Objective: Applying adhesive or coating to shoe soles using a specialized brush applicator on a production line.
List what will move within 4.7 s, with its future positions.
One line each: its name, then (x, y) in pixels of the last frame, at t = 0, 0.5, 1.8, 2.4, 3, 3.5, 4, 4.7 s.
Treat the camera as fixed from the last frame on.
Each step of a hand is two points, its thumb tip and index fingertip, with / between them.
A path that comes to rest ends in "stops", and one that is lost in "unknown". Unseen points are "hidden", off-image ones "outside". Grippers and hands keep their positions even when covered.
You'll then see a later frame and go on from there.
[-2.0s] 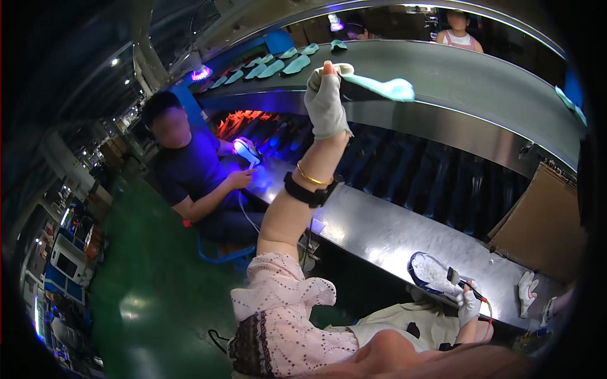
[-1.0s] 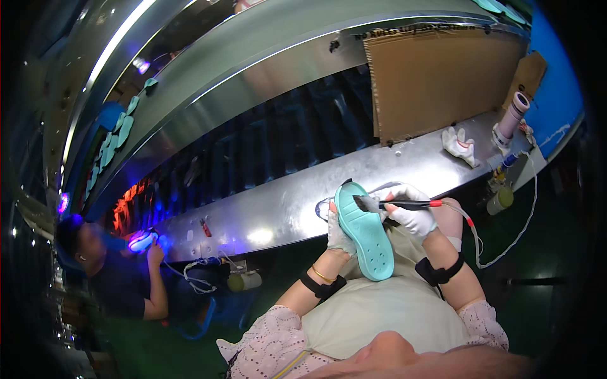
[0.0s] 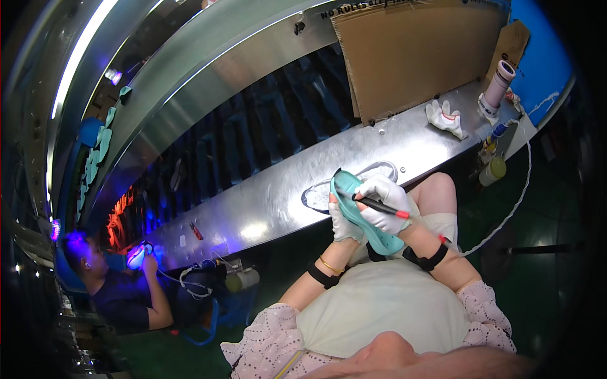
turquoise shoe sole: (364, 214) (349, 213) (321, 185) (342, 180) (354, 187) (342, 183) (342, 190) (357, 197)
black and red brush applicator with hose: (377, 205) (373, 212) (386, 216) (389, 216) (377, 218) (393, 206) (392, 180) (378, 194)
left hand: (328, 191)/(354, 181) (311, 187)/(346, 176) (295, 194)/(336, 167) (310, 182)/(359, 168) (342, 166)/(363, 169) (326, 163)/(350, 170) (322, 187)/(348, 178) (329, 182)/(358, 176)
right hand: (361, 206)/(362, 197) (365, 217)/(364, 209) (365, 225)/(367, 220) (376, 231)/(377, 223) (370, 227)/(372, 223) (383, 220)/(384, 217) (382, 183)/(383, 174) (367, 197)/(369, 191)

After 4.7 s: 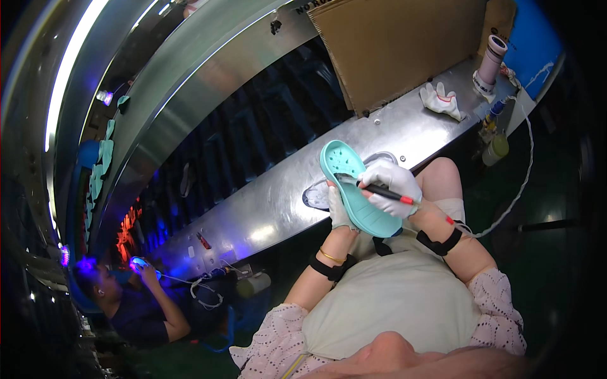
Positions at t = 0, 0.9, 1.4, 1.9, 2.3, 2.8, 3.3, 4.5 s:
turquoise shoe sole: (358, 191) (338, 177) (342, 160) (344, 153) (343, 149) (359, 156) (374, 171) (354, 167)
black and red brush applicator with hose: (377, 189) (384, 200) (386, 208) (382, 204) (381, 212) (381, 205) (386, 196) (394, 168)
left hand: (327, 179)/(357, 170) (306, 172)/(341, 157) (317, 177)/(348, 154) (316, 170)/(348, 148) (311, 164)/(348, 145) (324, 156)/(358, 154) (349, 158)/(368, 169) (331, 176)/(358, 162)
right hand: (366, 192)/(368, 186) (372, 208)/(372, 203) (370, 213)/(373, 207) (371, 208)/(374, 203) (371, 219)/(372, 213) (369, 214)/(370, 204) (382, 212)/(379, 202) (377, 170)/(379, 164)

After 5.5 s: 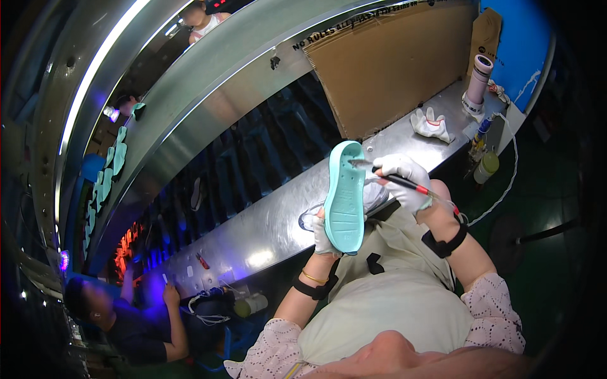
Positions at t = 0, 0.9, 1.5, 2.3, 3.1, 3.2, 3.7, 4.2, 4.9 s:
turquoise shoe sole: (345, 197) (337, 192) (334, 192) (343, 200) (322, 204) (320, 201) (320, 200) (328, 202) (334, 193)
black and red brush applicator with hose: (394, 177) (401, 213) (393, 197) (378, 210) (372, 219) (368, 219) (349, 239) (377, 216) (365, 228)
left hand: (321, 206)/(351, 195) (308, 203)/(335, 189) (305, 201)/(331, 190) (318, 206)/(347, 195) (310, 213)/(329, 204) (321, 217)/(329, 201) (351, 217)/(339, 194) (335, 216)/(326, 203) (433, 189)/(454, 191)
right hand: (380, 181)/(381, 175) (386, 216)/(385, 213) (384, 201)/(382, 195) (371, 210)/(369, 207) (357, 227)/(357, 218) (355, 228)/(356, 218) (346, 238)/(341, 237) (367, 222)/(362, 215) (359, 234)/(357, 227)

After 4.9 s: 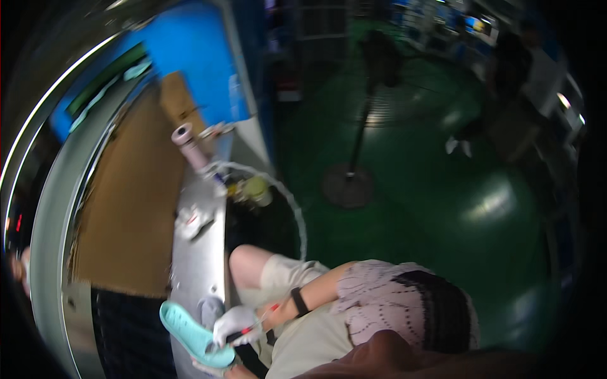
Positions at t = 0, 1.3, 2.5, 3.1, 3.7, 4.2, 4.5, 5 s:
turquoise shoe sole: (194, 335) outside hidden hidden hidden hidden hidden hidden
black and red brush applicator with hose: (230, 337) (223, 296) (216, 290) (217, 302) stops
left hand: (236, 264)/(251, 244) outside unknown
right hand: (233, 344)/(226, 342) (225, 300)/(220, 296) (217, 296)/(212, 291) (220, 307)/(214, 303) stops

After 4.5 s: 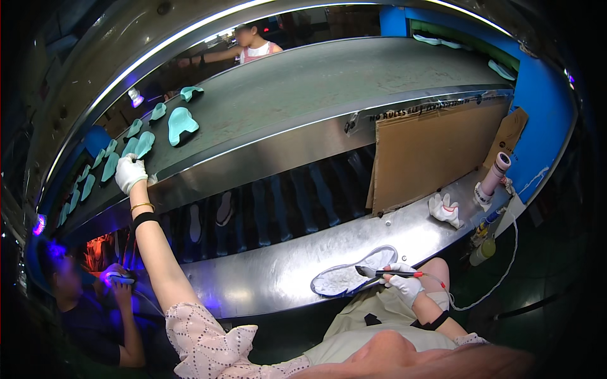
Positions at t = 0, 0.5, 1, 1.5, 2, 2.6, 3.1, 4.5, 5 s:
turquoise shoe sole: (143, 145) (143, 145) (147, 141) (145, 152) (215, 264) (330, 313) (340, 309) (376, 299) (363, 298)
black and red brush applicator with hose: (389, 273) (389, 272) (388, 274) (388, 275) (397, 271) (409, 267) (409, 272) (394, 281) (393, 287)
left hand: (140, 161)/(135, 158) (142, 160)/(137, 157) (141, 159)/(137, 155) (146, 162)/(138, 161) (131, 213)/(147, 233) (305, 282)/(340, 275) (317, 280)/(353, 276) (345, 277)/(368, 267) (330, 276)/(357, 270)

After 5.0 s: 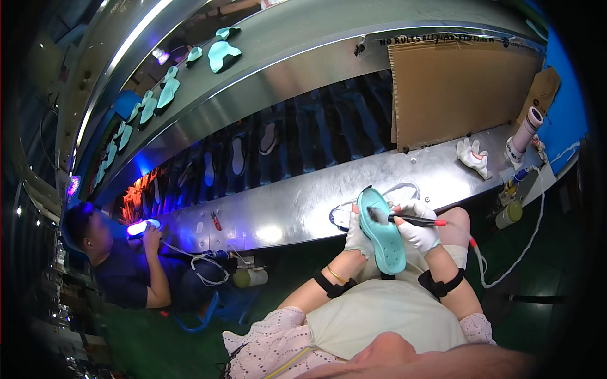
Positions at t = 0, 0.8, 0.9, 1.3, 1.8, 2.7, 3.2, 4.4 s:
turquoise shoe sole: (381, 230) (375, 240) (375, 239) (365, 207) (351, 196) (370, 199) (368, 197) (373, 218)
black and red brush applicator with hose: (410, 219) (408, 233) (404, 241) (398, 231) (400, 223) (401, 231) (397, 226) (403, 204)
left hand: (349, 203)/(377, 200) (349, 228)/(382, 227) (355, 230)/(383, 229) (342, 205)/(379, 202) (323, 198)/(365, 180) (349, 188)/(384, 188) (363, 175)/(383, 186) (350, 200)/(377, 198)
right hand: (392, 222)/(394, 212) (396, 236)/(397, 232) (395, 240)/(396, 236) (388, 231)/(390, 226) (386, 227)/(389, 221) (386, 245)/(388, 239) (387, 233)/(389, 230) (388, 202)/(391, 197)

